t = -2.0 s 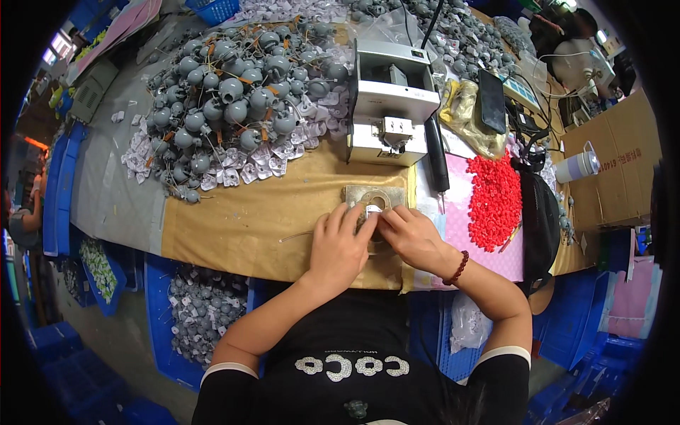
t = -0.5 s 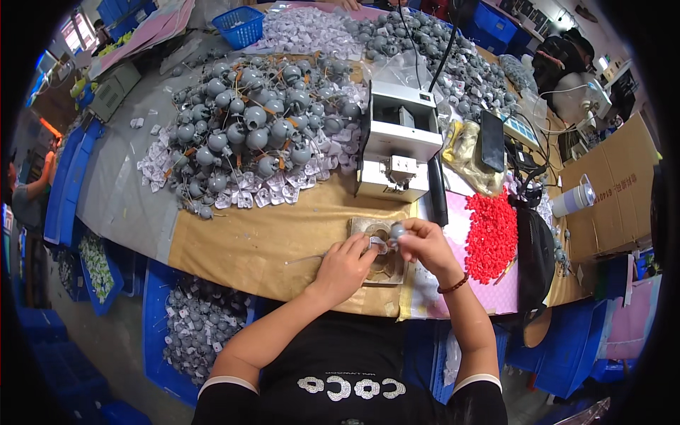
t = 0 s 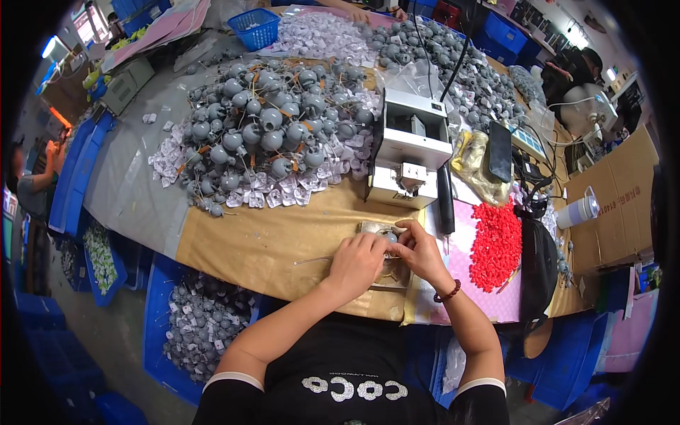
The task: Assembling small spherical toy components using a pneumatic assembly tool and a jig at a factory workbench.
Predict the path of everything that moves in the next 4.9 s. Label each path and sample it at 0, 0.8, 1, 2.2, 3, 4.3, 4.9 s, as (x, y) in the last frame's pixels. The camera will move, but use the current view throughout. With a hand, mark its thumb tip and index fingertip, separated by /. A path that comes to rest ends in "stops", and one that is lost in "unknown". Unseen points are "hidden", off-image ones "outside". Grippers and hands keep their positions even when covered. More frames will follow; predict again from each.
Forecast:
black electric screwdriver: (446, 199) (524, 187) (512, 169) (458, 204) (429, 225) (449, 198) (449, 198)
left hand: (380, 261)/(386, 245) (383, 255)/(386, 241) (384, 255)/(387, 241) (382, 255)/(383, 241) (384, 255)/(383, 237) (276, 303)/(288, 284) (268, 233)/(265, 218)
right hand: (389, 248)/(396, 232) (485, 188)/(505, 160) (459, 169)/(487, 136) (399, 224)/(413, 191) (385, 242)/(400, 204) (441, 231)/(438, 230) (486, 233)/(486, 230)

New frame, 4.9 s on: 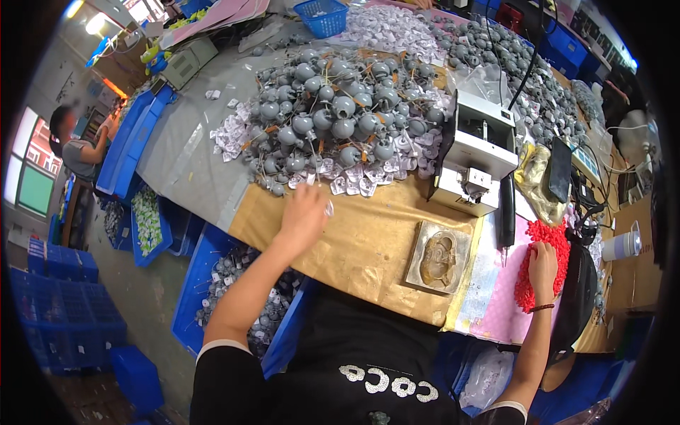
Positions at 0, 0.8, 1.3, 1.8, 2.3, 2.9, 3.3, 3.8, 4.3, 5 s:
small white plastic plate: (328, 208) (439, 253) (439, 253) (437, 251) (436, 252) (442, 254) stops
gray corded ball assembly: hidden hidden hidden (399, 105) (414, 87) (407, 133) (416, 138) (444, 183) (360, 187) (452, 197)
tangle of gray corded balls: hidden hidden hidden (425, 135) (380, 215) (380, 215) (380, 215) (380, 215) (362, 220) (397, 227)
left hand: (326, 219)/(325, 204) (444, 206)/(450, 192) (341, 51)/(338, 50) (402, 82)/(393, 84) (397, 41)/(405, 57) (394, 73)/(404, 81) (408, 74)/(418, 83) (414, 99)/(441, 117) (324, 140)/(345, 144) (391, 207)/(389, 208)
right hand: (536, 251)/(536, 248) (535, 248)/(536, 250) (536, 248)/(537, 239) (440, 257)/(448, 255) (436, 263)/(442, 255) (452, 251)/(454, 240) (462, 210)/(480, 187) (412, 210)/(421, 172) (385, 229)/(380, 211) (468, 157)/(460, 144)

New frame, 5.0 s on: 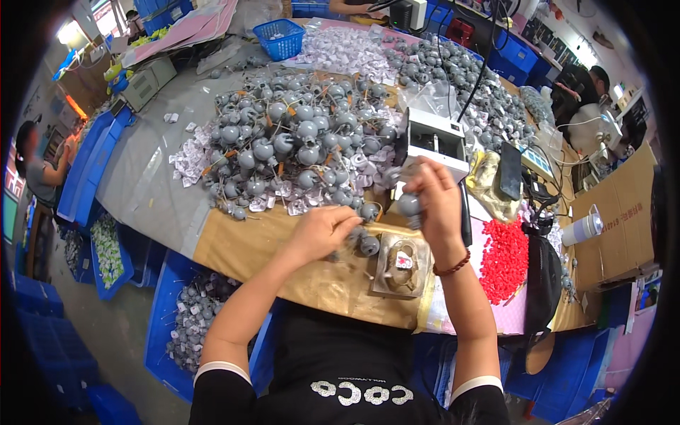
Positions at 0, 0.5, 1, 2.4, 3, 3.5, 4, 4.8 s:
black electric screwdriver: (465, 212) (465, 212) (465, 212) (465, 212) (465, 212) (465, 212) (465, 212) (497, 158)
gray corded ball assembly: (409, 206) (393, 214) (384, 271) (407, 260) (411, 255) (405, 252) (406, 255) (408, 259)
tangle of gray corded balls: (359, 239) (325, 240) stops
left hand: (352, 221)/(350, 222) (404, 233)/(403, 193) (391, 277)/(390, 263) (391, 281)/(397, 259) (389, 277)/(398, 262) (391, 277)/(396, 264) (398, 267)/(403, 249) (401, 267)/(403, 248)
right hand: (421, 169)/(413, 158) (418, 206)/(415, 172) (422, 265)/(418, 256) (418, 274)/(406, 260) (413, 262)/(410, 247) (406, 261)/(408, 237) (452, 214)/(466, 194) (455, 161)/(477, 134)

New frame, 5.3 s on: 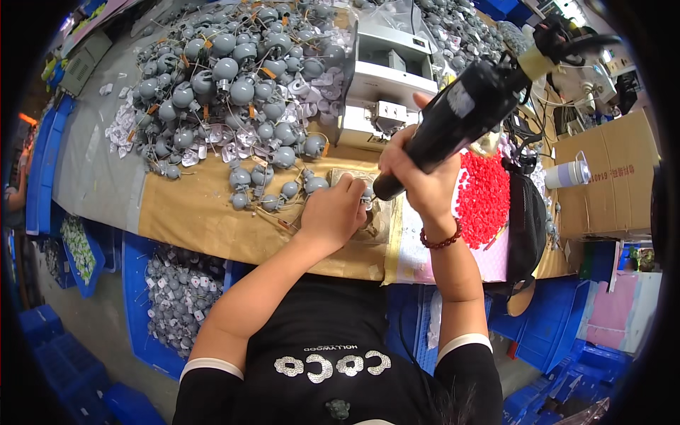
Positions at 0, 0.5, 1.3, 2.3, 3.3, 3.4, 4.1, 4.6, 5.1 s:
black electric screwdriver: (452, 125) (443, 154) (444, 165) (432, 129) stops
small white plastic plate: hidden hidden (364, 205) (353, 243) hidden hidden hidden hidden hidden
gray corded ball assembly: (367, 198) (362, 199) hidden (361, 226) hidden hidden hidden hidden hidden
small white plastic plate: hidden hidden hidden hidden hidden hidden (210, 207) (364, 202) (361, 201)
left hand: (359, 208)/(360, 185) (359, 207)/(359, 190) (363, 217)/(361, 192) (354, 260)/(364, 220) (186, 205)/(180, 191) (192, 192)/(186, 179) (214, 222)/(211, 204) (360, 214)/(361, 199) (323, 158)/(319, 144)
right hand: (383, 150)/(407, 98) (371, 180)/(394, 129) (372, 188)/(393, 147) (373, 208)/(364, 194) (477, 187)/(479, 179) (478, 188)/(479, 180) (478, 193)/(478, 192) (475, 191)/(476, 189) (474, 187)/(474, 180)

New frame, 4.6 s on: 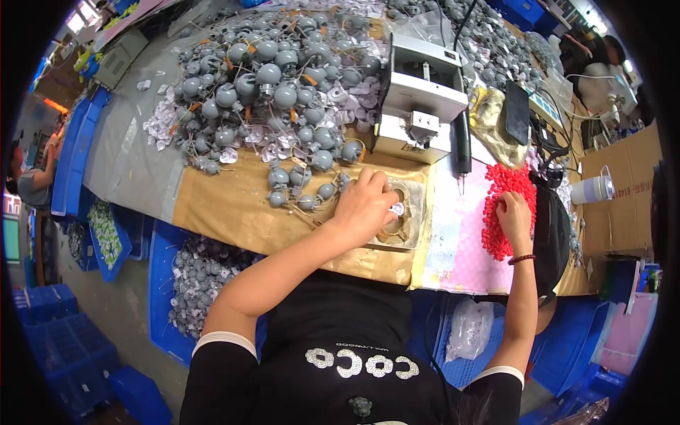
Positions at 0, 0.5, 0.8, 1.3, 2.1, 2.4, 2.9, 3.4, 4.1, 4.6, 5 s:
gray corded ball assembly: (351, 151) (355, 148) (362, 148) (359, 257) (365, 278) (369, 258) (374, 238) (376, 221) (382, 217) (383, 211) (402, 217)
small red plastic piece: hidden hidden (429, 204) (416, 205) (393, 207) (393, 207) (393, 207) hidden hidden hidden hidden
left hand: (391, 219)/(393, 205) (359, 164)/(356, 151) (352, 144)/(353, 133) (366, 231)/(380, 205) (387, 269)/(399, 248) (382, 246)/(391, 229) (380, 251)/(372, 212) (386, 230)/(377, 199) (385, 225)/(387, 198) (377, 227)/(391, 208) (379, 226)/(392, 208)
right hand: (503, 204)/(503, 202) (501, 200)/(502, 193) (433, 214)/(432, 204) (400, 219)/(399, 209) (399, 238)/(398, 217) (393, 249)/(384, 225) (399, 234)/(396, 224) (403, 220)/(396, 209) (404, 225)/(398, 214) (422, 218)/(412, 206) (432, 235)/(428, 216)

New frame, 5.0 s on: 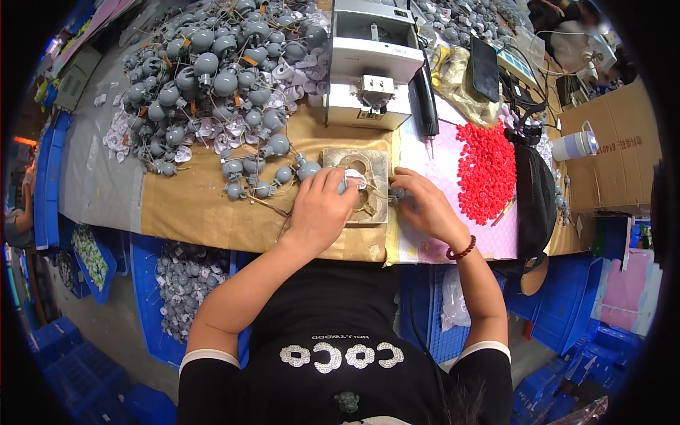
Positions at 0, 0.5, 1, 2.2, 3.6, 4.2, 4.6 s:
black electric screwdriver: (426, 100) (426, 100) (426, 100) (492, 62) (425, 109) (423, 139) (449, 90)
gray corded ball assembly: (367, 189) (373, 175) (357, 174) (358, 182) (356, 176) (356, 172) (357, 169)
left hand: (343, 202)/(354, 181) (343, 205)/(355, 184) (344, 204)/(351, 190) (353, 188)/(355, 169) (351, 184)/(354, 168) (352, 186)/(355, 166) (350, 187)/(351, 162)
right hand: (403, 204)/(396, 184) (392, 180)/(392, 154) (362, 182)/(365, 163) (454, 84)/(498, 60) (352, 151)/(367, 129) (351, 168)/(369, 112) (398, 114)/(418, 76)

